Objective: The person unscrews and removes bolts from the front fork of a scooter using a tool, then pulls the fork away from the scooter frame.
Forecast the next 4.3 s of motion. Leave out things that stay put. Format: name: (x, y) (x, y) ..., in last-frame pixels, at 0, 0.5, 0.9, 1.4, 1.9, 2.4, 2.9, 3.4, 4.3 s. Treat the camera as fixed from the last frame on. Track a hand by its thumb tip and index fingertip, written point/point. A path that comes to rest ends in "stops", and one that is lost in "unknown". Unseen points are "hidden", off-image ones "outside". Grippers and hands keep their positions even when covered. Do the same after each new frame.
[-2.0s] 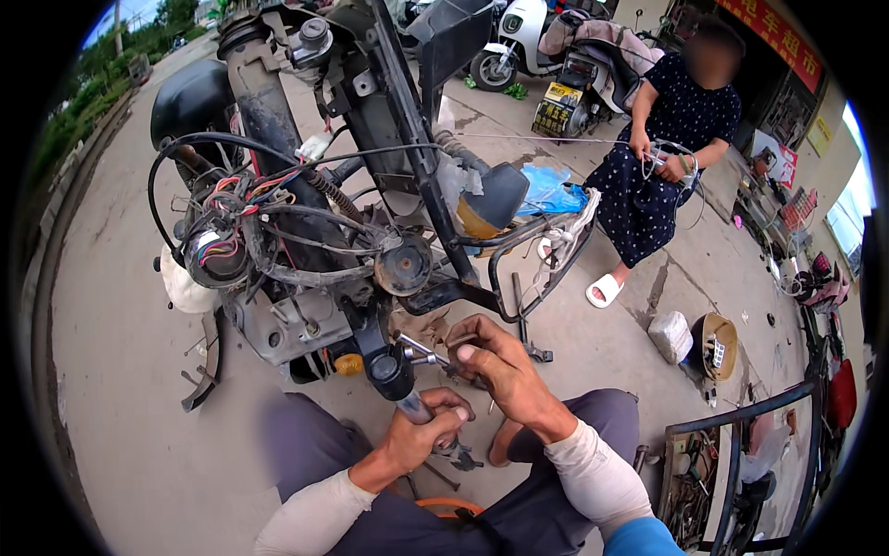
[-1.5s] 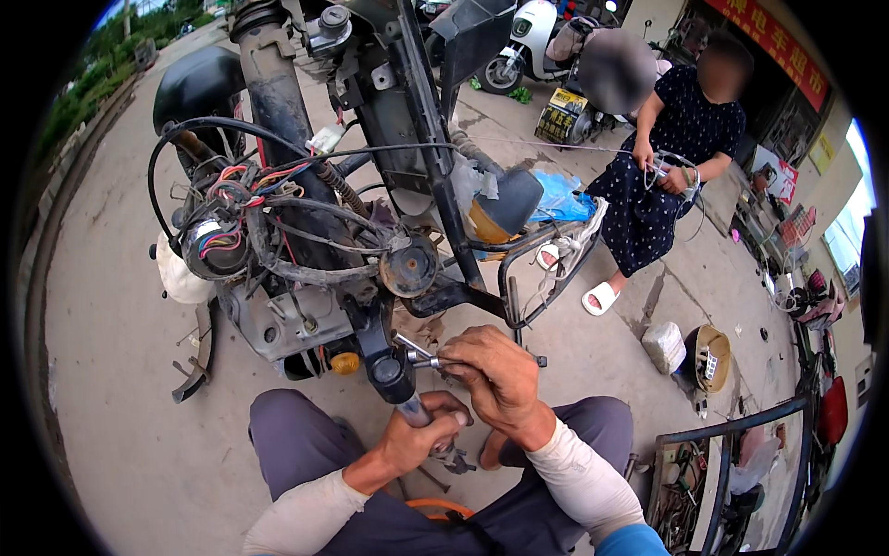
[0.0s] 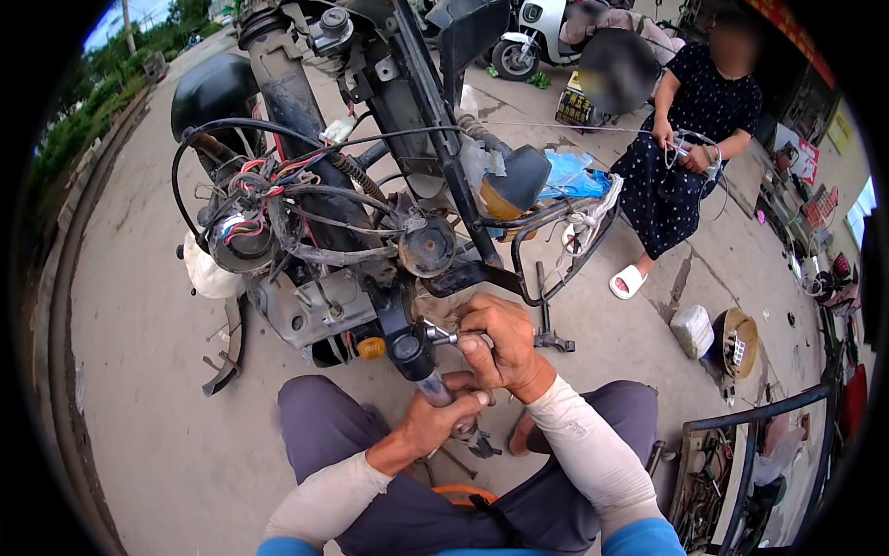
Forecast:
left hand: (485, 397)/(490, 400) (482, 399)/(489, 399) (477, 405)/(485, 403) (478, 402)/(485, 403) (480, 400)/(487, 403) (478, 403)/(485, 405) (468, 395)/(473, 400) (468, 403)/(479, 398) (477, 399)/(484, 405)
right hand: (461, 338)/(465, 325) (465, 340)/(469, 337) (482, 329)/(467, 361) (489, 333)/(473, 349) (485, 337)/(472, 337) (472, 349)/(467, 342) (468, 336)/(454, 332) (472, 340)/(448, 346) (474, 341)/(460, 324)

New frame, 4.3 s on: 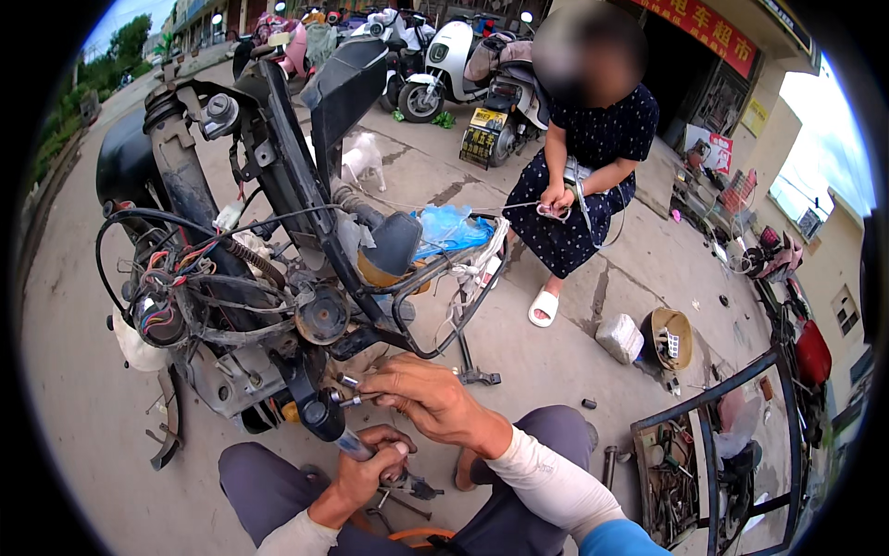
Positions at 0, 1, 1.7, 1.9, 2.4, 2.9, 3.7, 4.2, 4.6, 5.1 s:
right hand: (384, 394)/(367, 381) (393, 385)/(383, 407) (393, 396)/(380, 384) (398, 395)/(381, 380) (395, 397)/(369, 377) (384, 389)/(378, 389) (388, 392)/(380, 390) (393, 396)/(376, 380) (387, 402)/(367, 380) (366, 404)/(362, 389)

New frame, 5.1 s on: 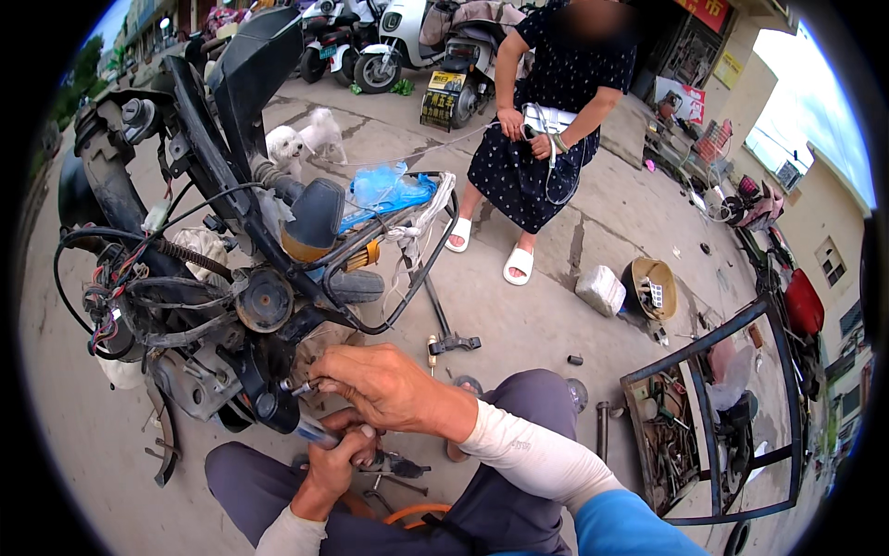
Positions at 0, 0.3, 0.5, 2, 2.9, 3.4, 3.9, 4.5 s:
L-shaped hex key: (320, 381) (325, 380) (329, 377) (343, 370) (335, 367) (353, 361) (355, 358) (351, 372)
silver front fork tube: (315, 432) (315, 432) (325, 429) (340, 429) (332, 417) (348, 416) (346, 421) (348, 428)
silver socket-head bolt: (301, 389) (301, 388) (308, 386) (321, 383) (316, 375) (328, 374) (330, 372) (328, 381)
left hand: (367, 429)/(376, 432) (367, 430)/(374, 429) (372, 428)/(381, 422) (386, 426)/(396, 425) (376, 418)/(388, 411) (391, 418)/(397, 416) (386, 417)/(396, 420) (391, 424)/(400, 427)
right hand: (327, 390)/(319, 374) (329, 388)/(318, 372) (339, 373)/(323, 370) (352, 359)/(342, 356) (346, 358)/(335, 372) (366, 359)/(358, 373) (361, 363)/(351, 356) (353, 363)/(339, 353)

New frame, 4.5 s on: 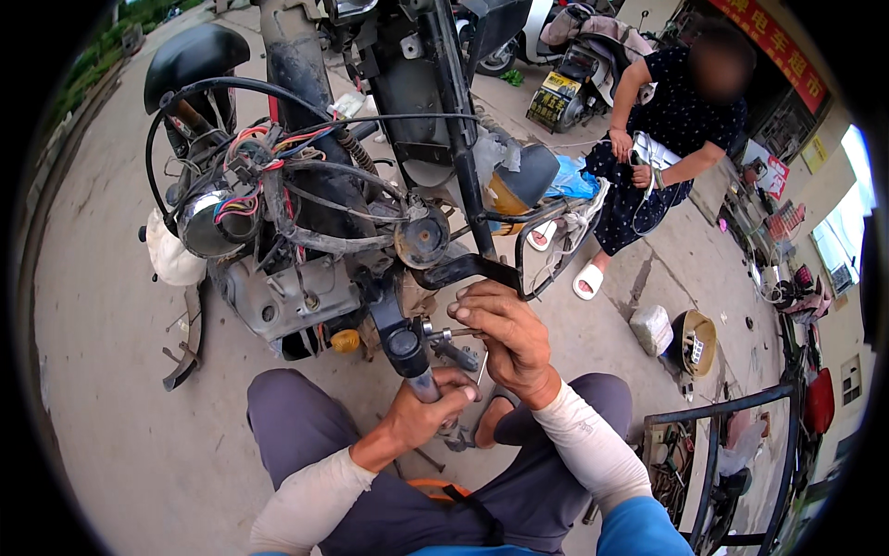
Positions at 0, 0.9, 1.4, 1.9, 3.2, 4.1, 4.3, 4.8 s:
right hand: (470, 324)/(464, 312) (497, 319)/(478, 339) (478, 328)/(462, 322) (474, 328)/(468, 317) (472, 324)/(450, 332) (473, 339)/(461, 332) (466, 336)/(456, 327) (458, 338)/(455, 316)

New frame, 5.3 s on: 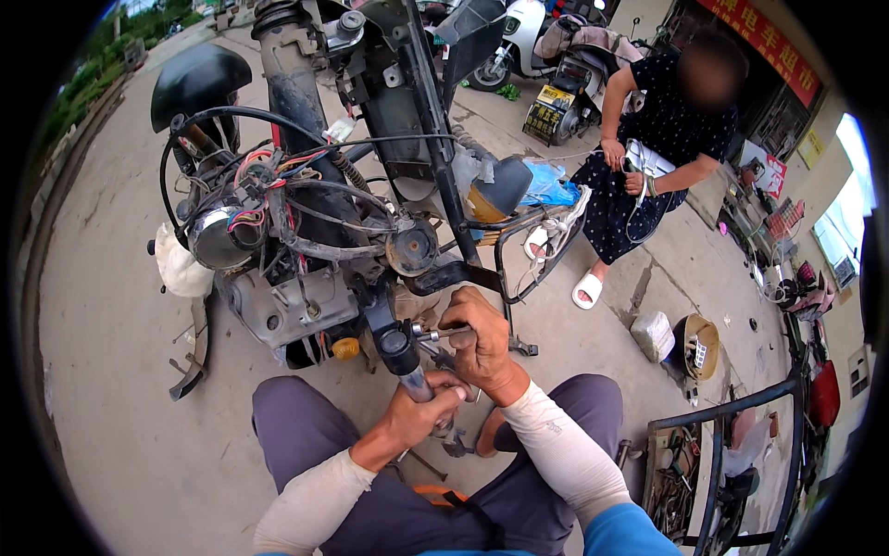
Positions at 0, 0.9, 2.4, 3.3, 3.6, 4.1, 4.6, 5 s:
silver front fork tube: (417, 386) (427, 380) (426, 379) (419, 390) (421, 392) (420, 392) (434, 377) (426, 377)
right hand: (451, 328)/(448, 323) (474, 326)/(463, 329) (471, 318)/(454, 345) (455, 337)/(452, 325) (452, 339)/(449, 325) (454, 337)/(446, 338) (489, 319)/(475, 348) (477, 334)/(461, 335)

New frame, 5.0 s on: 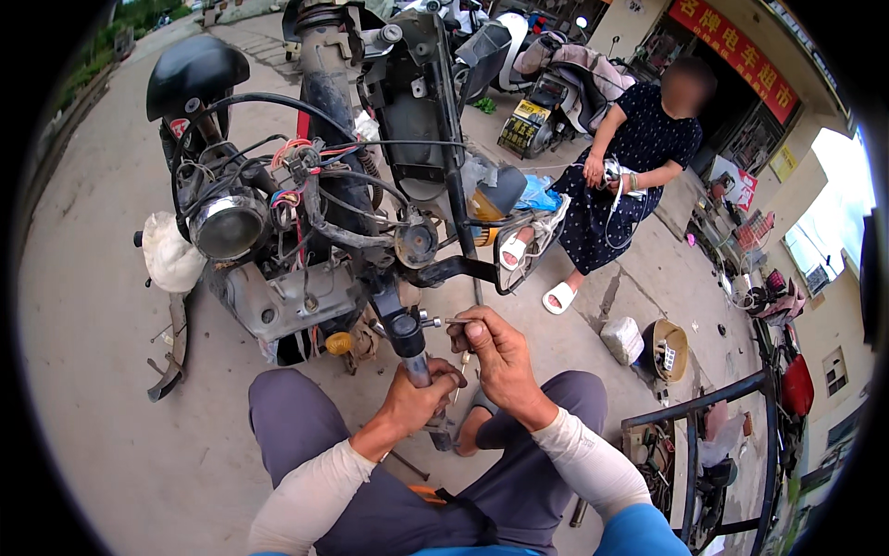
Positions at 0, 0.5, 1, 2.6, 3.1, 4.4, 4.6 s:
right hand: (472, 325)/(455, 328) (457, 324)/(448, 313) (451, 330)/(449, 314) (450, 329)/(448, 314) (463, 316)/(456, 337) (448, 326)/(443, 314) (452, 322)/(448, 323)

